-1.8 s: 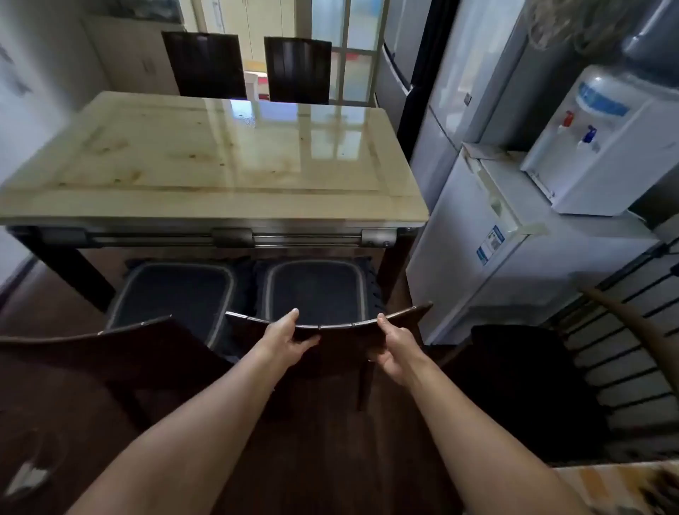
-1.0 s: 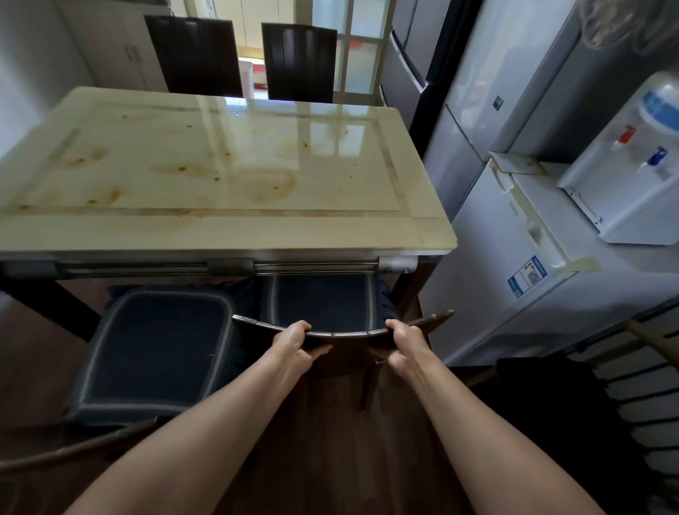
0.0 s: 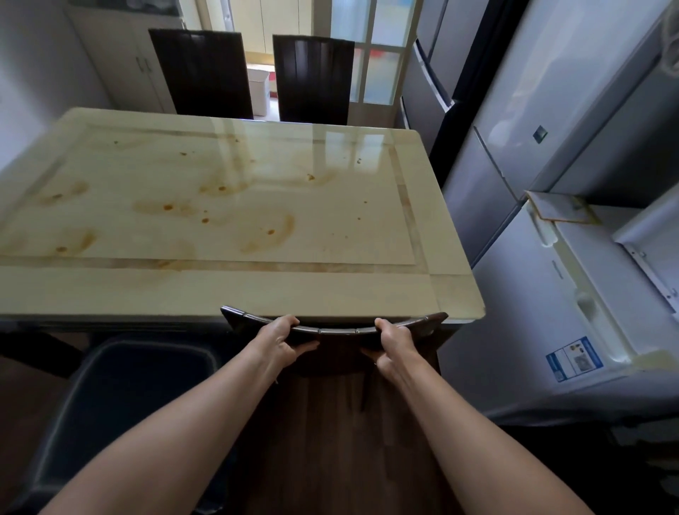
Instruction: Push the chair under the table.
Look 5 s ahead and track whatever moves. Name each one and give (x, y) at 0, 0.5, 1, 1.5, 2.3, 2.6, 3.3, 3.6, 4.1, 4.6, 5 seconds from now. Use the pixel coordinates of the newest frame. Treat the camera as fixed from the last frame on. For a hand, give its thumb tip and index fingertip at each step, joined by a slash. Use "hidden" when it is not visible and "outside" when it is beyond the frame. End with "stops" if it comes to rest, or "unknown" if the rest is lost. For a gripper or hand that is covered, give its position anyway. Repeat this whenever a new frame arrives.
dark wooden chair with blue cushion: (111, 419) (111, 419) (111, 419) (111, 419) outside outside outside outside outside outside outside
left hand: (302, 324)/(299, 324) (302, 311)/(301, 313) (252, 334)/(252, 339) outside outside outside outside outside outside outside outside
right hand: (371, 323)/(370, 324) (371, 310)/(368, 313) (328, 342)/(343, 349) outside outside outside outside/(36, 486) (44, 408)/(68, 411) (70, 334)/(88, 345) (78, 304)/(97, 318) (77, 302)/(99, 316)

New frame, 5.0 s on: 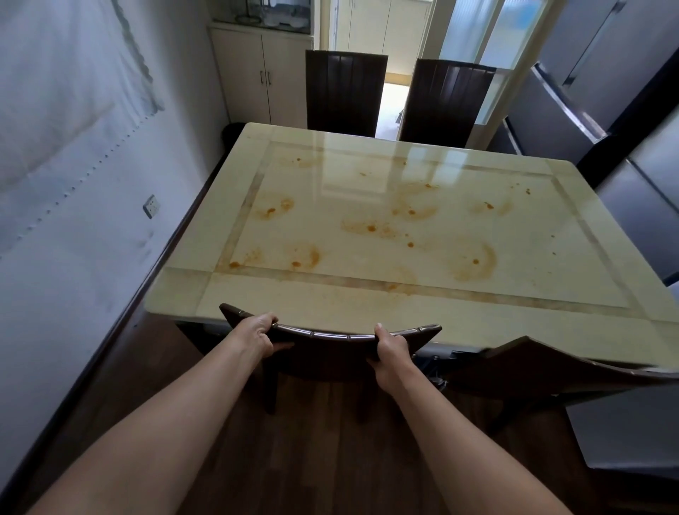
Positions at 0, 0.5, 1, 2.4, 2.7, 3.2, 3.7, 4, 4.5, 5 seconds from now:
dark wooden chair with blue cushion: (327, 358) (320, 354) (319, 51) stops
left hand: (285, 321)/(280, 324) (253, 321)/(264, 326) (90, 295)/(119, 299) outside/(27, 138) (40, 93)/(64, 111) (113, 62)/(129, 78) (181, 29)/(188, 37) (214, 28)/(215, 31) (259, 16)/(259, 20) (313, 20)/(316, 33)
right hand: (374, 325)/(376, 337) (364, 333)/(360, 335) (212, 282)/(214, 296) (80, 122)/(76, 137) (107, 97)/(97, 101) (153, 71)/(143, 75) (212, 41)/(206, 48) (240, 44)/(238, 59) (267, 36)/(260, 44) (308, 55)/(307, 69)

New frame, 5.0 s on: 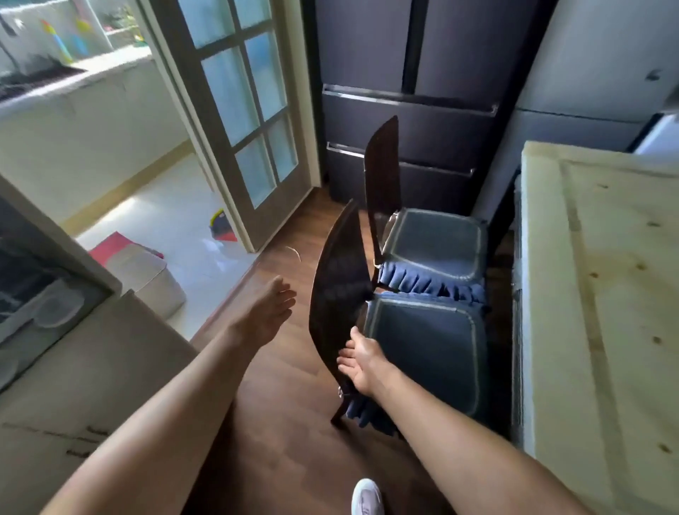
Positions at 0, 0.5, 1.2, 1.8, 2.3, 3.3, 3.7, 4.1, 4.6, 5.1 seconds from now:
dark wooden chair with blue cushion: (361, 319) (361, 319) (356, 315) (389, 321) (439, 335) (462, 346) (466, 347) (493, 344) stops
left hand: (283, 279)/(292, 286) (327, 254)/(331, 261) (336, 273)/(344, 256) (384, 277)/(390, 258) (450, 296)/(455, 279) (497, 307)/(506, 286) (499, 308)/(504, 290) (456, 258)/(458, 249) (343, 188)/(345, 188) (363, 155)/(368, 156)
right hand: (351, 329)/(347, 344) (339, 334)/(325, 349) (327, 336)/(326, 333) (375, 342)/(373, 338) (441, 365)/(439, 358) (476, 391)/(476, 406) (488, 393)/(481, 387) unknown

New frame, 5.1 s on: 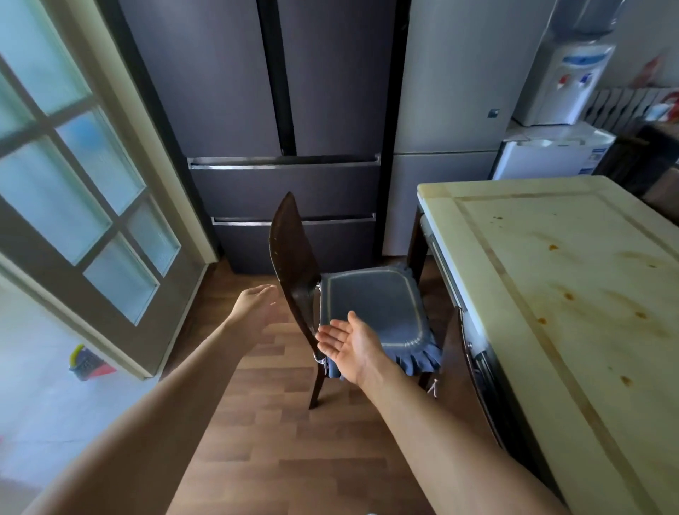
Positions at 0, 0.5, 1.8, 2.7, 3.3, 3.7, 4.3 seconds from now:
dark wooden chair with blue cushion: (313, 295) (313, 295) (335, 287) (395, 270) (409, 263) stops
left hand: (280, 289)/(289, 292) (270, 239)/(275, 243) (328, 237)/(326, 226) (404, 228)/(402, 216) (424, 222)/(422, 210) (424, 222)/(422, 211) (427, 223)/(430, 220)
right hand: (347, 315)/(327, 324) (323, 284)/(310, 296) (332, 281)/(328, 279) (410, 270)/(408, 266) (430, 262)/(428, 258) (430, 261)/(428, 258) (445, 253)/(435, 263)

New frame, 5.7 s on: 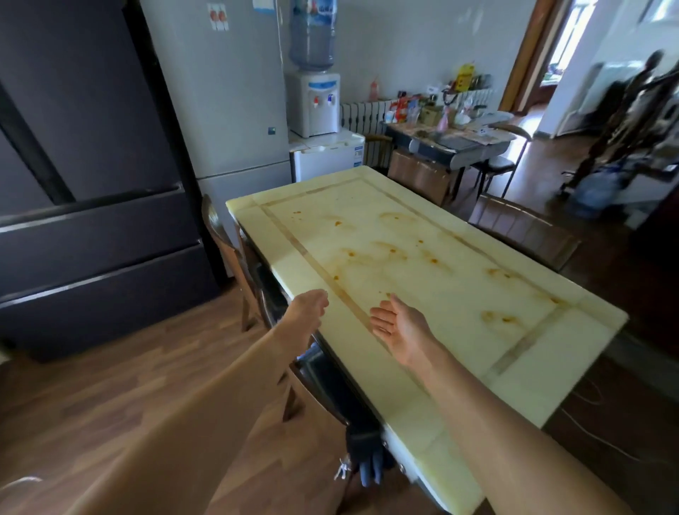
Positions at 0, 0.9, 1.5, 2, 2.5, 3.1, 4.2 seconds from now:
left hand: (326, 296)/(331, 302) (678, 319)/outside outside outside outside outside (564, 112)/(559, 117)
right hand: (388, 297)/(376, 307) outside outside outside outside outside (586, 108)/(575, 115)

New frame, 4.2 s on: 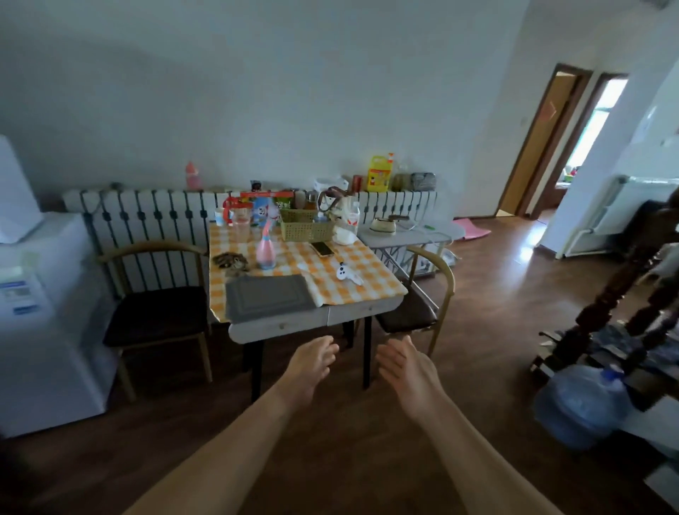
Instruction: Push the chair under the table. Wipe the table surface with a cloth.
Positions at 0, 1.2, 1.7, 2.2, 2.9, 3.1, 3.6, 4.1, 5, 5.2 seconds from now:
brown cloth: (237, 269) (237, 269) (237, 269) (229, 250) (133, 273) (74, 311) outside outside hidden hidden
left hand: (329, 340)/(333, 340) (216, 249)/(221, 250) (219, 253)/(222, 257) (215, 255)/(219, 254) (127, 267)/(124, 256) (60, 300)/(59, 289) outside unknown
right hand: (403, 338)/(387, 342) (252, 242)/(245, 246) (242, 250)/(240, 258) (232, 240)/(227, 245) (141, 257)/(132, 246) (90, 294)/(65, 284) outside unknown

